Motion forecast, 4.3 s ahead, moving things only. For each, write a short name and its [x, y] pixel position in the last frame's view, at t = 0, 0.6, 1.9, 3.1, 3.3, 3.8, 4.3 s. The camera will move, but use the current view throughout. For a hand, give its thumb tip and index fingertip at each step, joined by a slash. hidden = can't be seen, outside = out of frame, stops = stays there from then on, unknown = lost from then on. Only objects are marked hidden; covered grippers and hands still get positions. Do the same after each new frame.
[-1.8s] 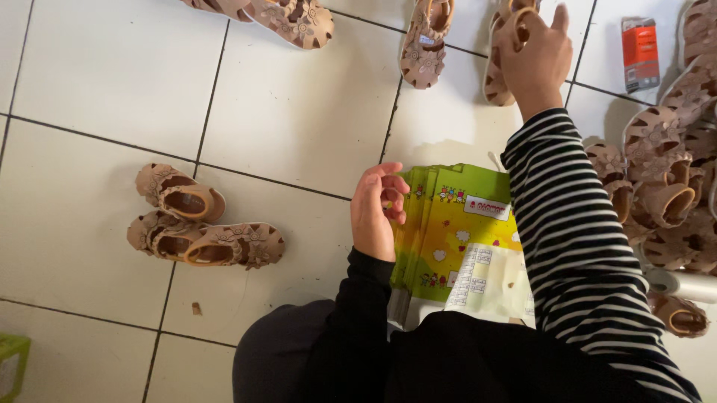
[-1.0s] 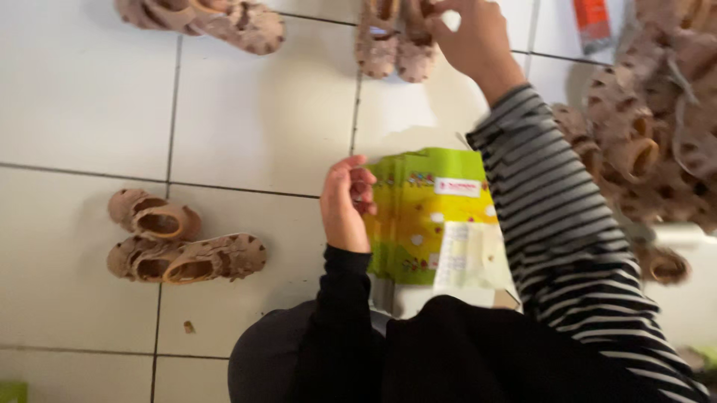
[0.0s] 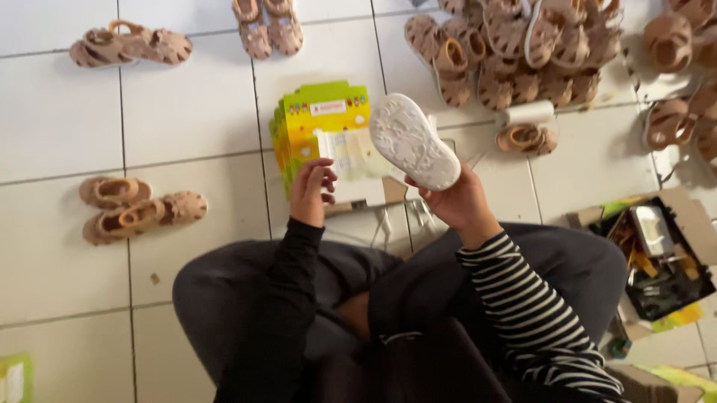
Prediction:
tan toddler sandal: [414, 142] [322, 182] [342, 169] [349, 178] stops
white sheet of label stickers: [353, 154] [353, 154] [379, 149] [393, 145] stops
left hand: [317, 169]/[328, 165] [295, 180]/[331, 168] [318, 174]/[351, 164] [324, 184]/[349, 171] stops
right hand: [452, 155]/[422, 147] [403, 171]/[394, 170] [386, 163]/[393, 149] [371, 185]/[370, 182] [369, 182]/[366, 179] [370, 181]/[364, 176] [366, 183]/[367, 184]

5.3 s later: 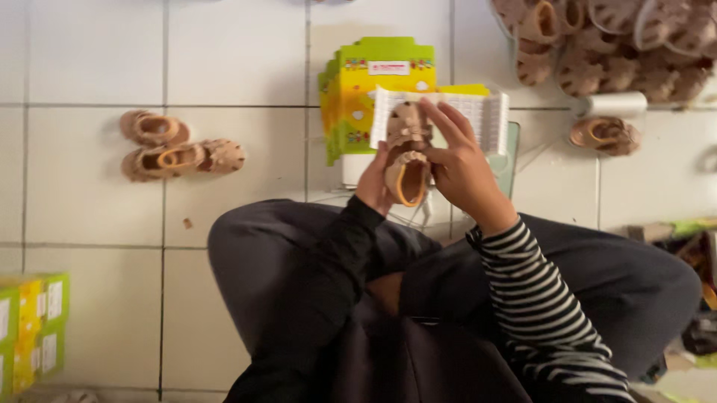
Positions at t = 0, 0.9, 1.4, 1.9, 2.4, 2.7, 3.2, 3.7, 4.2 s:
tan toddler sandal: [408, 153] [391, 149] [245, 63] [181, 21] [161, 5] stops
tan toddler sandal: [537, 45] [537, 45] [537, 45] [537, 45] [537, 45] [537, 45] [537, 45] [537, 45] [539, 61]
left hand: [380, 142]/[410, 141] [387, 132]/[407, 117] [258, 66]/[248, 62] [217, 109]/[213, 106] [215, 111]/[212, 105] [263, 89]/[259, 79] [412, 153]/[417, 143] [435, 166]/[441, 159] [402, 164]/[405, 152]
right hand: [432, 161]/[420, 156] [415, 169]/[403, 143] [295, 96]/[301, 89] [209, 27]/[213, 22] [218, 17]/outside [356, 77]/[345, 62] [605, 190]/[603, 186] [526, 92]/[535, 54] [513, 82]/[534, 65]

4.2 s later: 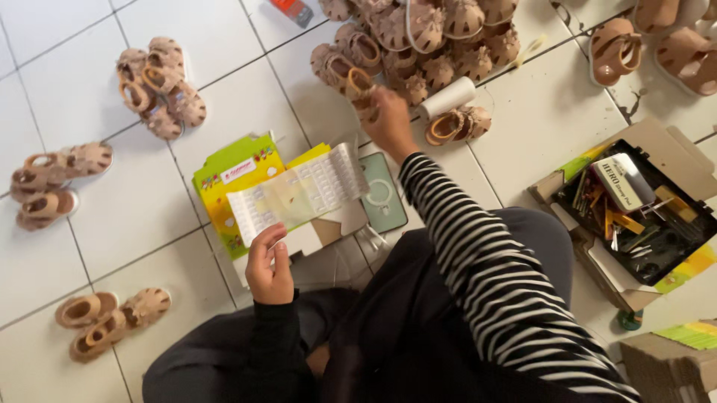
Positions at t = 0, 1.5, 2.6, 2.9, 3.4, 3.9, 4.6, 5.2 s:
tan toddler sandal: [364, 95] [263, 231] [268, 233] [268, 234] [265, 234] [263, 237] [268, 235] [262, 236]
white sheet of label stickers: [297, 194] [319, 185] [325, 185] [325, 186] [327, 187] [333, 188] [325, 187] [325, 187]
left hand: [281, 243]/[281, 231] [256, 238]/[278, 218] [267, 242]/[285, 222] [267, 241]/[286, 222] [267, 242]/[285, 221] [262, 243]/[290, 220] [256, 238]/[284, 214] [251, 239]/[279, 212]
right hand: [365, 115]/[370, 96] [342, 187]/[335, 172] [344, 186]/[349, 167] [342, 186]/[347, 169] [349, 177]/[344, 168] [343, 179]/[350, 160] [306, 238]/[279, 234] [306, 239]/[274, 235]

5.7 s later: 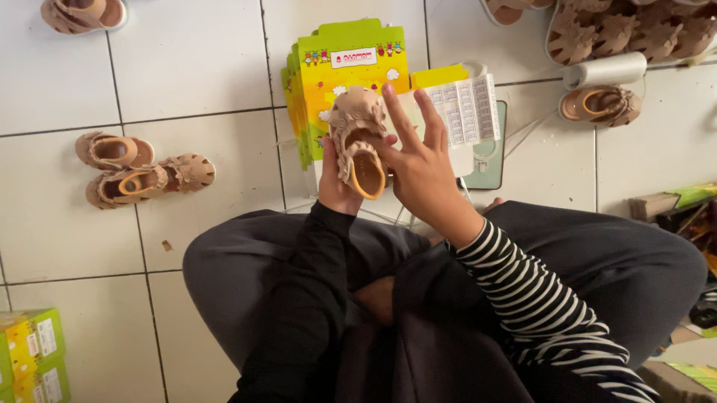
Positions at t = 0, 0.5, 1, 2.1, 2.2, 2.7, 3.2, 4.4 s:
tan toddler sandal: [361, 142] [355, 147] [347, 155] outside outside outside outside hidden
tan toddler sandal: [504, 10] [504, 10] [504, 10] [504, 10] [504, 10] [521, 10] [422, 111] [376, 160]
white sheet of label stickers: [446, 113] [446, 113] [446, 113] [446, 113] [446, 113] [446, 113] [446, 113] [427, 116]
left hand: [319, 137]/[364, 118] [328, 135]/[371, 121] [343, 128]/[374, 108] [325, 67]/[330, 49] [328, 67]/[332, 49] [357, 94]/[357, 77] [370, 152]/[378, 144] [328, 136]/[383, 130]
right hand: [395, 159]/[367, 141] [380, 171]/[358, 159] [382, 164]/[361, 154] outside outside [538, 28]/[542, 25] [476, 128]/[448, 112] [445, 151]/[446, 142]

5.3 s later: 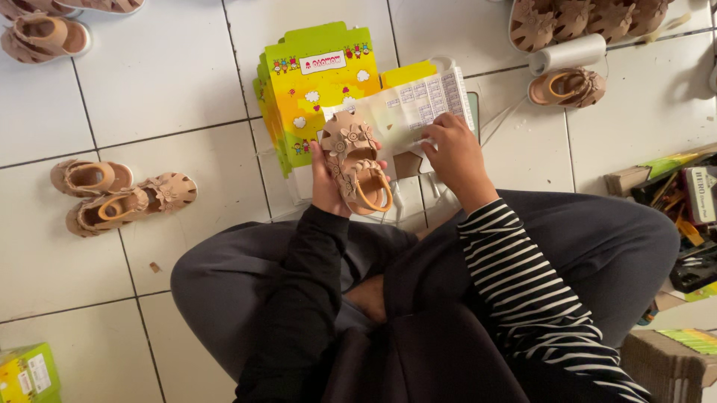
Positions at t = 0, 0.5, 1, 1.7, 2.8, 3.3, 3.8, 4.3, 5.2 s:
tan toddler sandal: [356, 161] [356, 161] [356, 164] [360, 167] [360, 157] [337, 132] [179, 142] [153, 154] [138, 159]
left hand: [307, 142]/[362, 133] [307, 142]/[362, 131] [311, 140]/[367, 133] [315, 142]/[368, 131] [327, 130]/[371, 116] [319, 116]/[337, 92] [166, 178]/[147, 152] [92, 245]/[90, 223] [129, 181]/[137, 156]
right hand: [424, 147]/[424, 137] [424, 146]/[425, 136] [417, 164]/[411, 147] [386, 182]/[373, 170] [387, 166]/[363, 157] [392, 163]/[391, 124] [207, 139]/[189, 127] [160, 155]/[151, 147] [319, 149]/[305, 131]

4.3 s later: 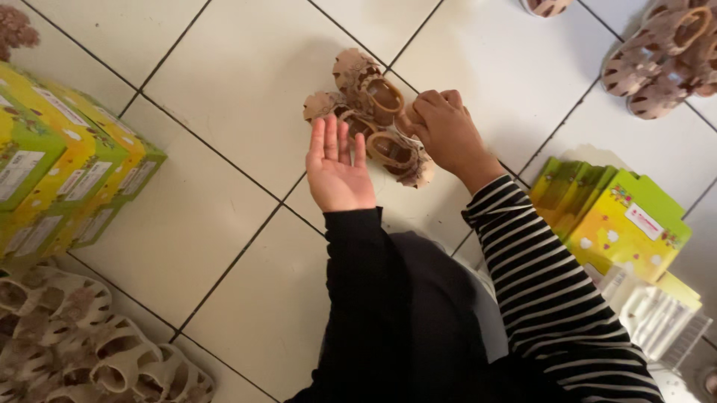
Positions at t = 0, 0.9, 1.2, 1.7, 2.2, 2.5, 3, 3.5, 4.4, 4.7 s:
tan toddler sandal: outside outside outside outside outside outside [645, 359] [596, 278] [611, 302] [611, 301]
white sheet of label stickers: [650, 316] [650, 316] [650, 316] [650, 316] [650, 316] [650, 316] [650, 316] [650, 316] [639, 312] [635, 309]
left hand: [311, 142]/[319, 118] [444, 161]/[462, 145] [546, 232]/[553, 225] [566, 297]/[570, 295] [572, 306]/[574, 304] [600, 332]/[606, 329] [612, 389]/[681, 374] [556, 258]/[560, 238] [575, 281]/[570, 258] [573, 280]/[570, 257]
right hand: [416, 125]/[416, 111] [585, 288]/[593, 267] [662, 376]/[668, 368] [692, 312]/outside outside outside [667, 345]/[641, 325] [635, 334]/[637, 328] [605, 323]/[627, 323] [604, 323]/[620, 326]

